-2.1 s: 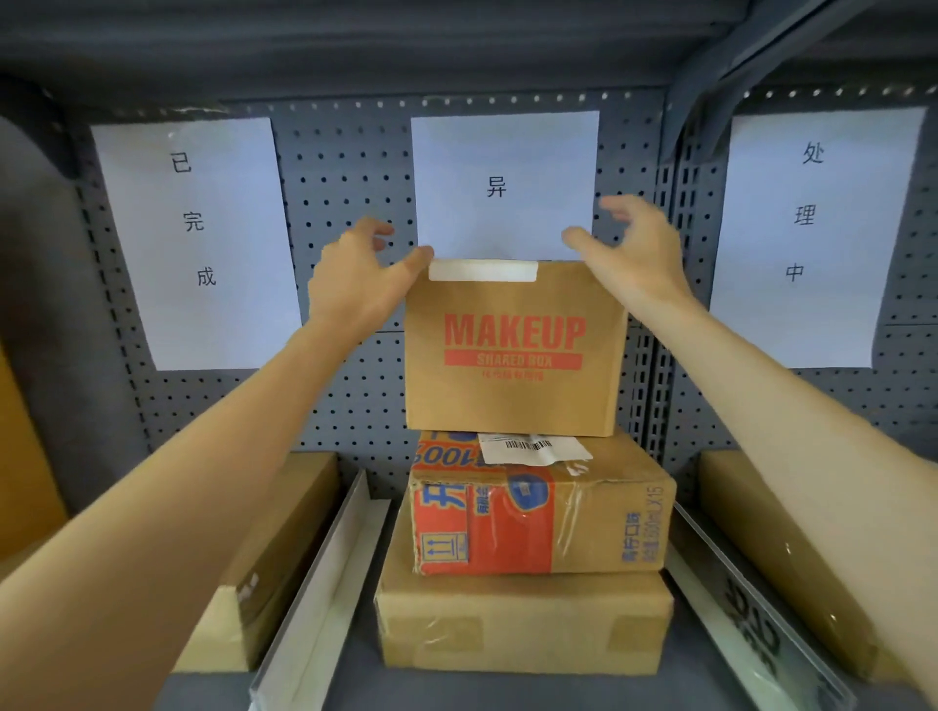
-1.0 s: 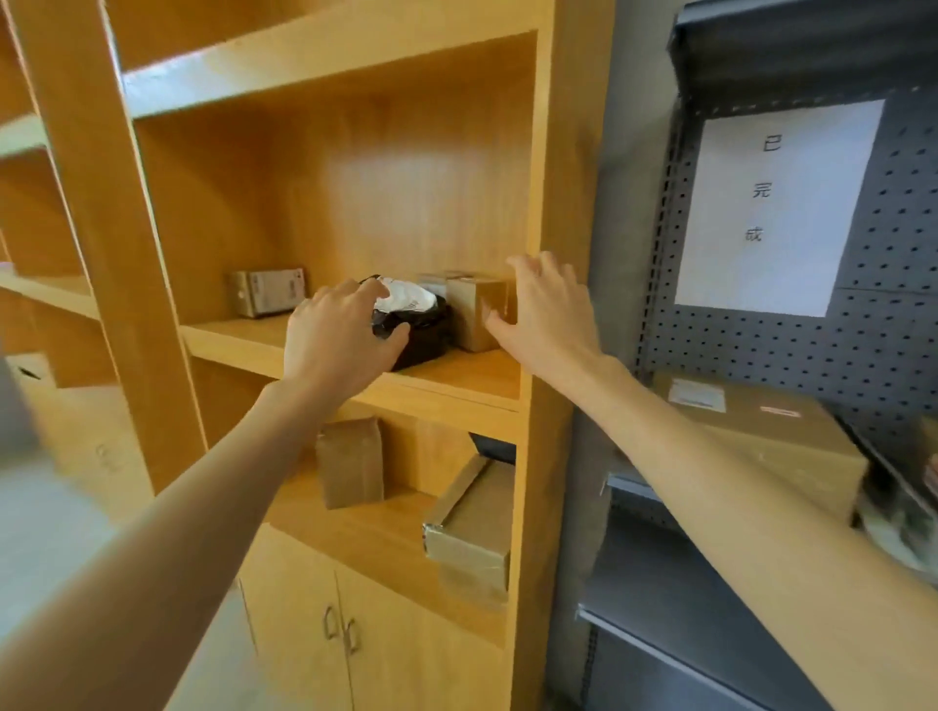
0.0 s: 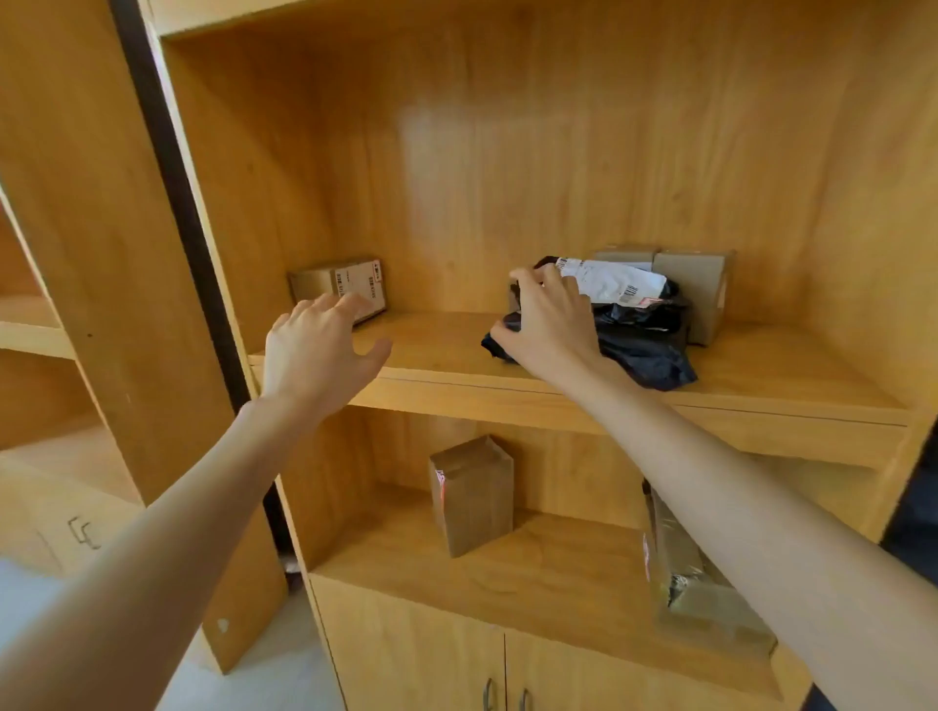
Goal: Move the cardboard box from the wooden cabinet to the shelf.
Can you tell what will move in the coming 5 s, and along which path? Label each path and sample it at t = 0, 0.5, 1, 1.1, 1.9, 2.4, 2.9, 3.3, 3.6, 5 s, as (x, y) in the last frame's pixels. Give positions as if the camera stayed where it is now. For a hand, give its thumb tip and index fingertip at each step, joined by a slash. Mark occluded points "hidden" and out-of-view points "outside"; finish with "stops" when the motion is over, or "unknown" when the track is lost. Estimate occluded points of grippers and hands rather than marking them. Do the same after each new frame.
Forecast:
flat taped cardboard box: (703, 564) (703, 564) (703, 564) (703, 564) (703, 564) (703, 564) (721, 550) (724, 562) (700, 563) (635, 411)
left hand: (395, 332)/(367, 297) (404, 327)/(395, 295) (518, 356)/(506, 323) (537, 362)/(523, 328) (623, 521)/(609, 485) (674, 582)/(654, 547) (706, 610)/(682, 538) (695, 652)/(691, 536) (664, 630)/(678, 531) (440, 516)/(438, 478)
right hand: (498, 319)/(514, 276) (494, 343)/(527, 297) (617, 382)/(650, 331) (639, 388)/(669, 340) (711, 553)/(741, 510) (722, 619)/(745, 568) (732, 653)/(733, 575) (743, 659)/(747, 575) (732, 669)/(735, 566) unknown

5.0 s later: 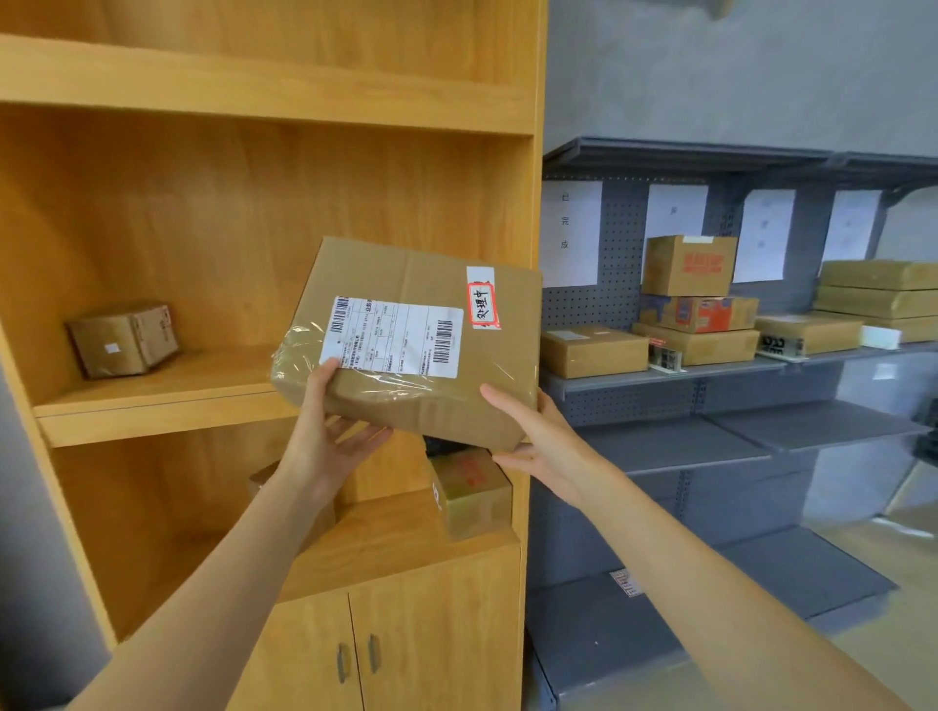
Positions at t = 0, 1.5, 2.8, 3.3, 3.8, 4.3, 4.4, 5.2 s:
flat taped cardboard box: (410, 342) (525, 346) (886, 334) (907, 312) (917, 306) (886, 300) (871, 295) (813, 303)
left hand: (356, 375)/(348, 369) (483, 392)/(455, 351) (898, 346)/(810, 338) (921, 315)/(844, 318) outside/(874, 313) (898, 299)/(846, 304) (883, 294)/(835, 299) (819, 292)/(818, 298)
right hand: (480, 394)/(505, 375) (543, 410)/(574, 376) outside outside outside (932, 303)/(920, 299) (913, 295)/(901, 295) (828, 292)/(820, 298)

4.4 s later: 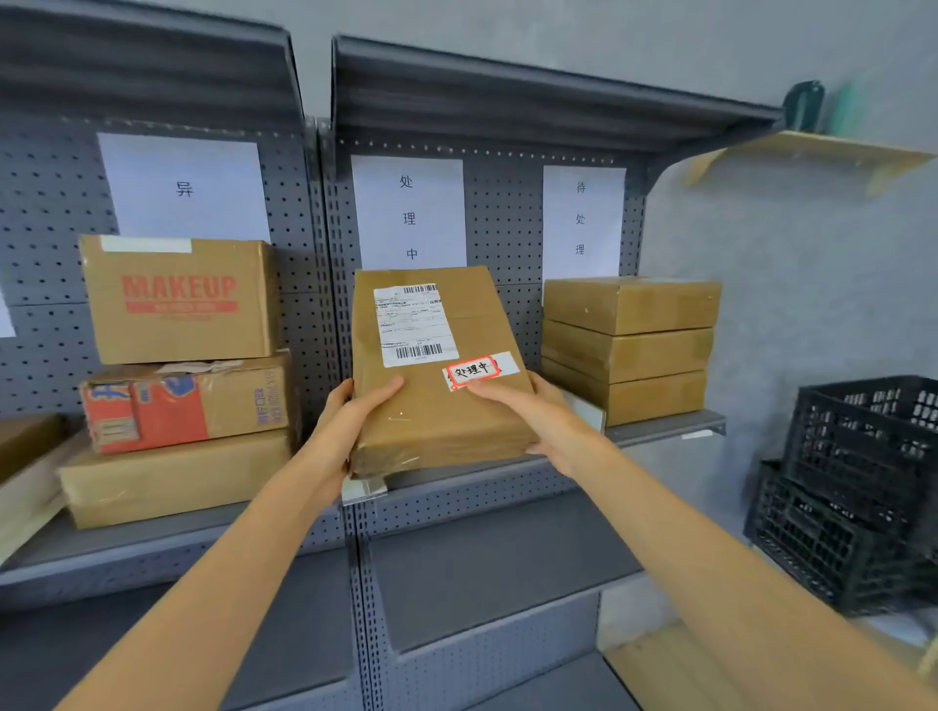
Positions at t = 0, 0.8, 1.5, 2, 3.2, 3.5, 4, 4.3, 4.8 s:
flat taped cardboard box: (435, 368) (461, 362) stops
left hand: (405, 376)/(373, 376) (442, 344)/(449, 355) (429, 338)/(401, 340) (380, 337)/(353, 311) unknown
right hand: (467, 381)/(489, 369) (475, 343)/(481, 351) (487, 329)/(505, 319) (467, 333)/(472, 293) unknown

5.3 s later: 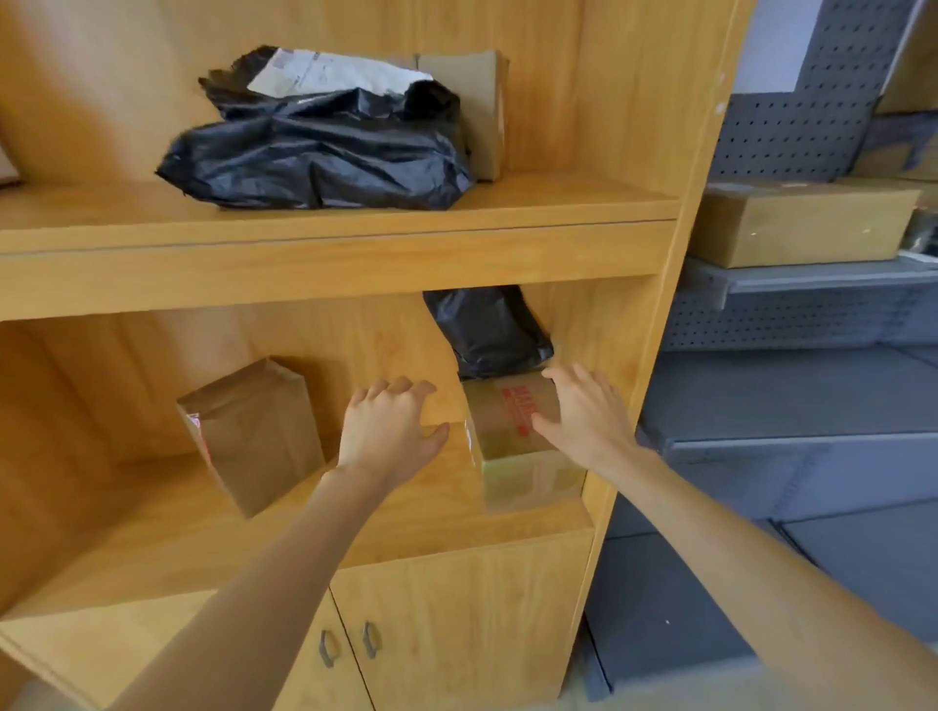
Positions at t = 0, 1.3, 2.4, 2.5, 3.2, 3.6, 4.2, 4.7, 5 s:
MAKEUP cardboard box with yellowish tape: (523, 440) (512, 450) (484, 469) (474, 473) (415, 382) hidden hidden hidden hidden
left hand: (451, 415)/(436, 374) (495, 422)/(469, 424) (458, 442)/(392, 425) (453, 453)/(377, 425) unknown
right hand: (530, 410)/(543, 367) (512, 424)/(557, 412) (490, 437)/(574, 406) (481, 443)/(578, 402) unknown

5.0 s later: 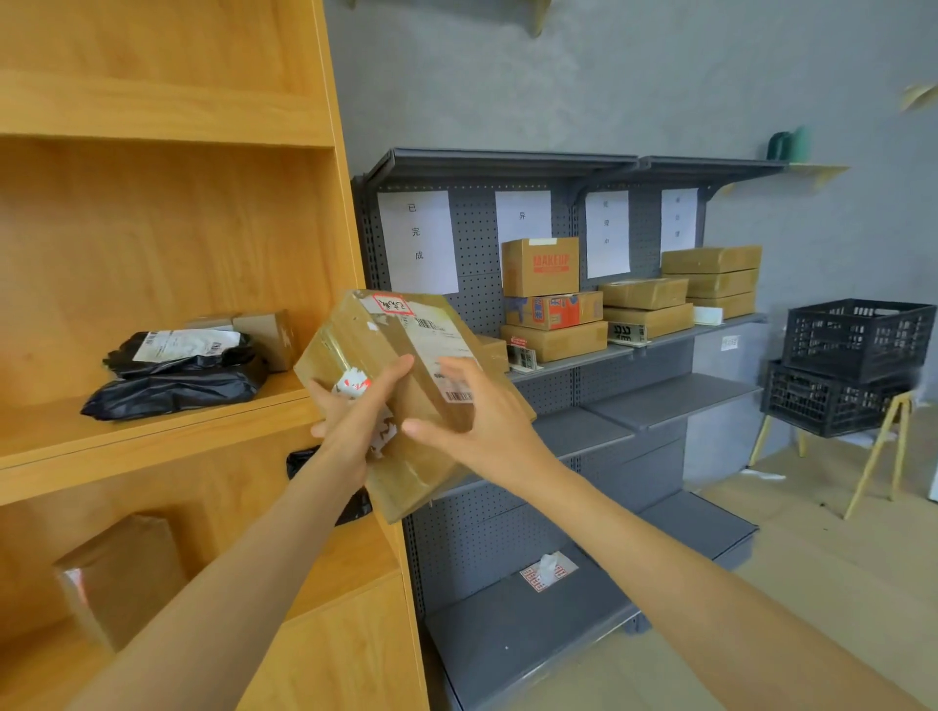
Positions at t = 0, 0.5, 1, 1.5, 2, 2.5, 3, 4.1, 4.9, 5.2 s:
MAKEUP cardboard box with yellowish tape: (410, 399) (424, 394) (376, 341) (385, 304) (296, 335) (257, 351) (268, 384) (495, 354) (463, 293) (448, 305)
left hand: (417, 356)/(329, 358) (371, 378)/(332, 353) (368, 331)/(284, 355) (189, 298)/(249, 329) (227, 356)/(218, 353) (169, 379)/(132, 376) (185, 409)/(190, 395) (477, 342)/(449, 343) (447, 280)/(440, 289) (436, 288)/(423, 301)
right hand: (404, 421)/(435, 353) (462, 385)/(479, 377) (406, 360)/(419, 380) (417, 372)/(445, 353) (353, 360)/(401, 314) (280, 357)/(371, 330) (278, 371)/(343, 356) (516, 343)/(526, 329) (481, 274)/(476, 280) (464, 283)/(459, 290)

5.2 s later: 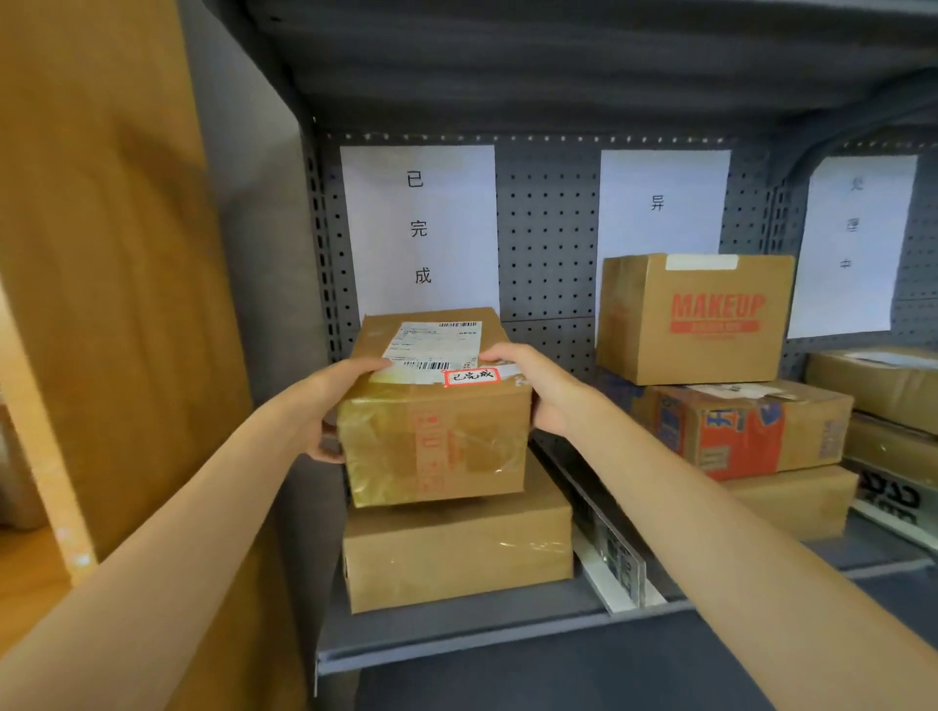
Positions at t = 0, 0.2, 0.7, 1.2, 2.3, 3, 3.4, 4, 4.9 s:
MAKEUP cardboard box with yellowish tape: (434, 406) (432, 423) (436, 431) (442, 430) (442, 430) (442, 430) hidden hidden hidden
left hand: (399, 368)/(374, 392) (403, 382)/(371, 406) (400, 385)/(382, 417) (378, 351)/(344, 363) outside outside outside outside outside
right hand: (476, 358)/(468, 369) (470, 373)/(463, 385) (469, 377)/(463, 387) (475, 354)/(496, 348) (67, 518)/(145, 386) outside outside outside outside

